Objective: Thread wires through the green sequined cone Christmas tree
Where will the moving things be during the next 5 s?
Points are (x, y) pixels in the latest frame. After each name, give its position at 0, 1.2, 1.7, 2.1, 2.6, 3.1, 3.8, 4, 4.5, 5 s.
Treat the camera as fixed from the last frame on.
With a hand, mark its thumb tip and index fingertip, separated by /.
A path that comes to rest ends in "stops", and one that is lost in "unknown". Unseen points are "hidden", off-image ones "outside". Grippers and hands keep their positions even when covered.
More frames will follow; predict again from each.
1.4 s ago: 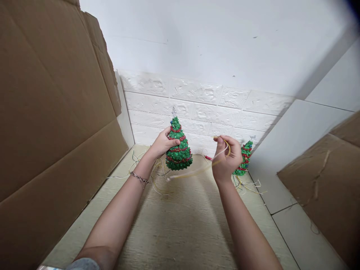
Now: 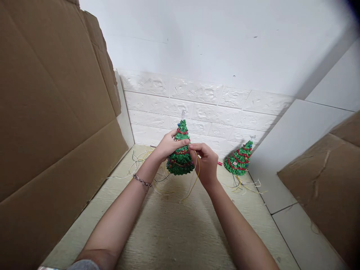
yellow and white wire bunch: (198, 171) (193, 168) (211, 179) (209, 173) (195, 164) (200, 165) (196, 152) (193, 149) stops
right hand: (190, 149)/(189, 150) (186, 155)/(182, 154) (195, 146)/(192, 130) (193, 143)/(192, 133) (179, 157)/(193, 133) (185, 149)/(195, 131) (186, 150)/(202, 128) (193, 148)/(192, 131) (187, 150)/(190, 146) (190, 147)/(188, 151)

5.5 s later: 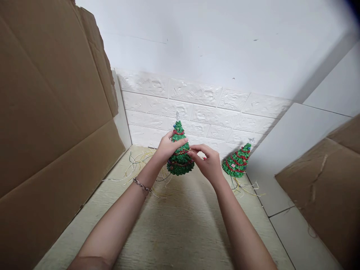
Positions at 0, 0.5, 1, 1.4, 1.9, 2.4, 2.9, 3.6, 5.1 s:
green sequined cone Christmas tree: (179, 151) (181, 154) (182, 155) (181, 154) (181, 151) (176, 143) (179, 147) (177, 145) (181, 153)
left hand: (189, 139)/(183, 137) (191, 140)/(187, 140) (192, 142)/(187, 141) (192, 142)/(186, 140) (183, 133)/(181, 137) (166, 127)/(171, 130) (170, 128)/(174, 134) (170, 124)/(173, 131) (182, 135)/(179, 141)
right hand: (187, 152)/(186, 149) (190, 149)/(187, 152) (188, 151)/(183, 151) (186, 152)/(185, 153) (198, 143)/(196, 148) (187, 150)/(186, 141) (180, 155)/(182, 162) (188, 158)/(192, 161) unknown

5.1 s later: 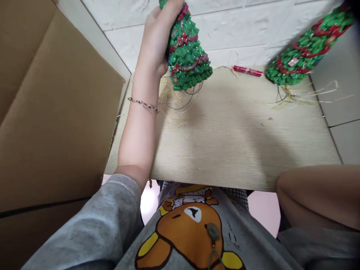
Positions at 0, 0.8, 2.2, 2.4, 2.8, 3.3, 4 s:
green sequined cone Christmas tree: (186, 51) (158, 24) (166, 30) (172, 26) (193, 28) (183, 33) (188, 40)
yellow and white wire bunch: hidden hidden (272, 27) (216, 27) (276, 29) (256, 15) (259, 2)
left hand: outside/(177, 15) outside outside outside outside outside outside

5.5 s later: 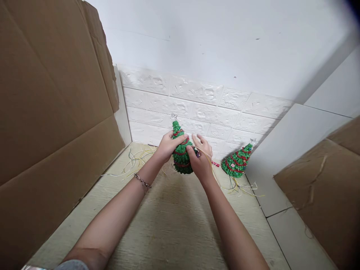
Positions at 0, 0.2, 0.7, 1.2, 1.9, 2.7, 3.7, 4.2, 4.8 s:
yellow and white wire bunch: (208, 157) (214, 159) (208, 166) (202, 165) (197, 144) hidden hidden hidden hidden
left hand: (189, 135)/(185, 135) (190, 136)/(186, 137) (189, 135)/(184, 136) (192, 137)/(187, 136) (178, 128)/(174, 130) (189, 135)/(182, 135) (191, 138)/(184, 137) (193, 139)/(186, 137) (193, 144)/(188, 140)
right hand: (188, 145)/(191, 135) (201, 144)/(203, 127) (194, 147)/(204, 127) (180, 154)/(199, 128) (200, 142)/(195, 144) (193, 146)/(190, 147) (191, 146)/(194, 148) (189, 149)/(193, 151) (186, 160)/(193, 159)

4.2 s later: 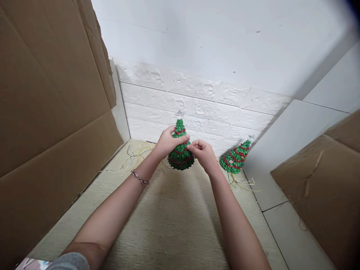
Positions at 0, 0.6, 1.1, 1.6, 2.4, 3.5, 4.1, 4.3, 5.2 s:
green sequined cone Christmas tree: (181, 148) (179, 152) (164, 133) (162, 133) (181, 164) (179, 166) (178, 168) (178, 169) (172, 150)
thin yellow wire: hidden hidden (164, 171) (165, 169) (199, 144) (193, 143) (195, 139) (202, 137) (214, 167)
left hand: (190, 135)/(184, 133) (190, 140)/(185, 136) (170, 120)/(162, 121) (167, 119)/(160, 119) (184, 149)/(191, 144) (181, 150)/(193, 144) (181, 155)/(191, 149) (181, 157)/(191, 151) (171, 137)/(178, 130)
right hand: (186, 145)/(190, 147) (184, 156)/(191, 155) (172, 176)/(173, 174) (167, 170)/(165, 173) (207, 129)/(209, 130) (216, 131)/(191, 133) (237, 123)/(208, 124) (251, 122)/(232, 117) (205, 136)/(202, 139)

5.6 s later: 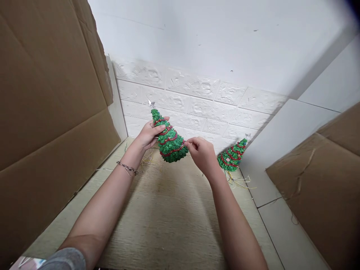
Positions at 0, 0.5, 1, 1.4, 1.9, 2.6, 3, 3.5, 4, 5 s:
green sequined cone Christmas tree: (169, 140) (166, 146) (163, 145) (168, 137) (169, 134) (171, 135) (164, 131) (171, 134) (167, 132) (172, 134)
thin yellow wire: (201, 171) (190, 168) (190, 174) (185, 144) (184, 141) (186, 142) (187, 139) (187, 140) (189, 139) (191, 139)
left hand: (167, 126)/(169, 119) (158, 132)/(168, 124) (156, 129)/(164, 124) (166, 119)/(164, 122) (165, 117)/(163, 118) (175, 120)/(168, 120) (162, 111)/(157, 116) (173, 117)/(166, 119) (167, 114)/(161, 117) (171, 116)/(165, 117)
right hand: (186, 143)/(184, 147) (181, 147)/(181, 151) (182, 146)/(179, 151) (185, 143)/(183, 147) (185, 142)/(181, 142) (188, 144)/(182, 144) (188, 141)/(186, 137) (189, 141)/(185, 144) (193, 140)/(191, 144) (192, 139)/(193, 136)

